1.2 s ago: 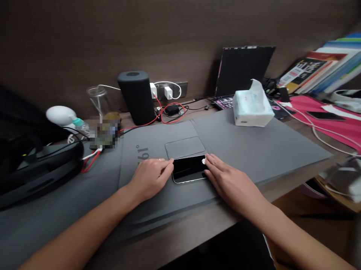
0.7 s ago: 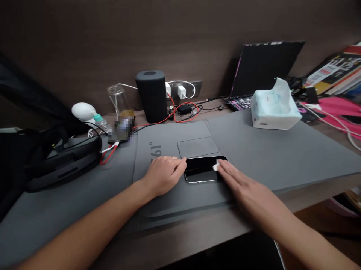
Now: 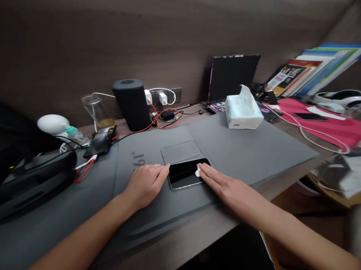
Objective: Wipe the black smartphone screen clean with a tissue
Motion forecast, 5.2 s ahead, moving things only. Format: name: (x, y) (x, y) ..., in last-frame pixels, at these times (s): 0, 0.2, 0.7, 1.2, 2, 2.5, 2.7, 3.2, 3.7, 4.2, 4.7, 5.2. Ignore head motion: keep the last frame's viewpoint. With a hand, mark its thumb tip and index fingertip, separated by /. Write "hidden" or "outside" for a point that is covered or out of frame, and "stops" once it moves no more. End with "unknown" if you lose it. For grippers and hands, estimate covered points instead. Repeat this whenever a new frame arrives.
crumpled white tissue: (198, 173) (194, 162) (213, 138) (222, 140) (222, 140) (222, 140) (222, 140) (222, 140) (222, 140) (221, 144) (219, 146) (197, 164)
clear glass screen protector: (181, 152) (181, 152) (181, 152) (181, 151) (186, 173) stops
left hand: (167, 168)/(166, 181) (168, 167)/(164, 181) (168, 165)/(163, 180) (168, 166)/(165, 179) (180, 188)/(179, 166) (179, 186)/(176, 168) (179, 186)/(176, 169) (178, 186)/(176, 168) (178, 186)/(175, 172) stops
right hand: (215, 187)/(195, 173) (211, 176)/(191, 163) (222, 145)/(209, 133) (188, 155)/(184, 141) (202, 179)/(191, 166) (203, 178)/(191, 167) (203, 177)/(191, 167) (202, 178)/(192, 167) (201, 181)/(191, 167) (227, 149)/(215, 139) (223, 151)/(215, 148) (201, 170)/(200, 172)

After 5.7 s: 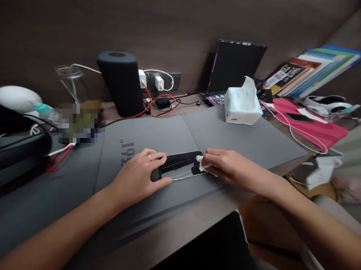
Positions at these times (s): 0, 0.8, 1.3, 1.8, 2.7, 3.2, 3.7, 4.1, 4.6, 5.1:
crumpled white tissue: (201, 163) (205, 160) (186, 163) (170, 164) (174, 160) (198, 159) (184, 163) (185, 166) (183, 164) (182, 162)
left hand: (169, 177)/(168, 163) (168, 177)/(168, 163) (166, 176)/(168, 154) (170, 177)/(168, 156) stops
right hand: (204, 164)/(203, 169) (201, 158)/(202, 161) (187, 164)/(188, 167) (170, 168)/(170, 165) (177, 162)/(177, 164) (200, 162)/(201, 166) (182, 163)/(180, 161) (186, 168)/(181, 158) (188, 169)/(181, 160) (186, 168)/(182, 165)

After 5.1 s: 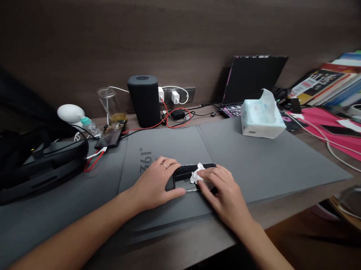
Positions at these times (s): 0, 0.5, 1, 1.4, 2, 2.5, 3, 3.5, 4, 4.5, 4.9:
crumpled white tissue: (197, 175) (205, 177) (203, 173) (177, 180) (190, 174) (214, 178) (209, 181) (213, 182) (199, 182) (191, 180) (197, 178)
right hand: (200, 181)/(196, 178) (205, 177)/(206, 180) (203, 174)/(208, 180) (181, 179)/(185, 183) (191, 176)/(195, 180) (213, 180)/(210, 183) (217, 188)/(205, 178) (219, 188)/(211, 183) (207, 191)/(198, 181) (199, 185)/(191, 180) (201, 184)/(196, 181)

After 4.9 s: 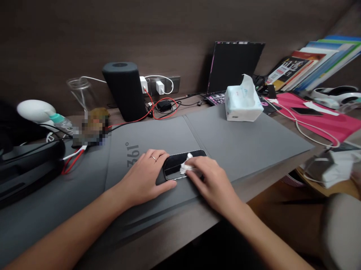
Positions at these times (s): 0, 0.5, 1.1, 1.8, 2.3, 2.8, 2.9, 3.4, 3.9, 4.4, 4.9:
crumpled white tissue: (186, 165) (195, 163) (187, 165) (190, 163) (209, 160) (196, 131) (197, 137) stops
left hand: (174, 180)/(171, 160) (173, 178)/(171, 159) (173, 177)/(169, 159) (174, 177)/(168, 159) (173, 178)/(168, 160) (173, 180)/(167, 157) (174, 181)/(167, 158) (175, 181)/(167, 159) (173, 180)/(167, 159) (172, 179)/(167, 159) (177, 171)/(168, 159)
right hand: (189, 170)/(185, 168) (195, 168)/(192, 165) (189, 166)/(187, 167) (191, 162)/(189, 165) (211, 160)/(208, 163) (185, 146)/(183, 137) (174, 158)/(172, 146) (161, 174)/(162, 159) (160, 184)/(163, 160) (161, 187)/(163, 158) (193, 171)/(186, 157)

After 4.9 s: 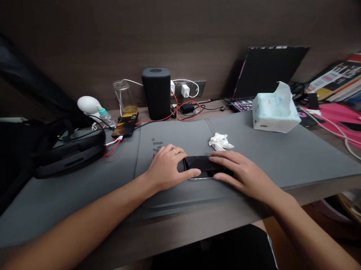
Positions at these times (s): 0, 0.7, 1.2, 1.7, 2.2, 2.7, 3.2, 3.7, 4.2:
crumpled white tissue: (221, 142) (218, 142) (218, 140) (215, 144) (226, 151) (209, 160) (213, 165) (217, 170) (215, 157)
clear glass screen protector: (205, 166) (203, 150) (189, 143) stops
left hand: (198, 171)/(189, 159) (190, 162)/(185, 159) (190, 163)/(181, 164) (193, 166)/(186, 160) (198, 180)/(189, 160) (197, 180)/(189, 160) (197, 182)/(186, 163) (198, 183)/(188, 160) (197, 180)/(189, 160)
right hand: (215, 175)/(208, 161) (220, 146)/(214, 142) (205, 141)/(198, 135) (217, 148)/(209, 140) (233, 155)/(226, 149) (214, 163)/(206, 160) (189, 172)/(182, 170) (222, 172)/(214, 170) (219, 157)/(213, 158)

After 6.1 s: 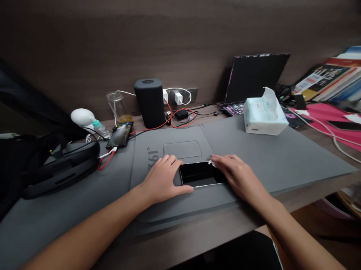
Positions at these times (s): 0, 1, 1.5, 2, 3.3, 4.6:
crumpled white tissue: (212, 162) (231, 143) stops
clear glass screen protector: (182, 150) (182, 150) (190, 143) (198, 169) (198, 173) (197, 173)
left hand: (192, 188)/(184, 169) (192, 190)/(181, 169) (190, 189)/(183, 169) (192, 181)/(184, 157) (190, 186)/(188, 167) (189, 185)/(184, 172)
right hand: (217, 164)/(209, 161) (189, 154)/(186, 142) (202, 146)/(204, 144) (213, 173)/(200, 166) (216, 181)/(204, 162) (217, 181)/(206, 170)

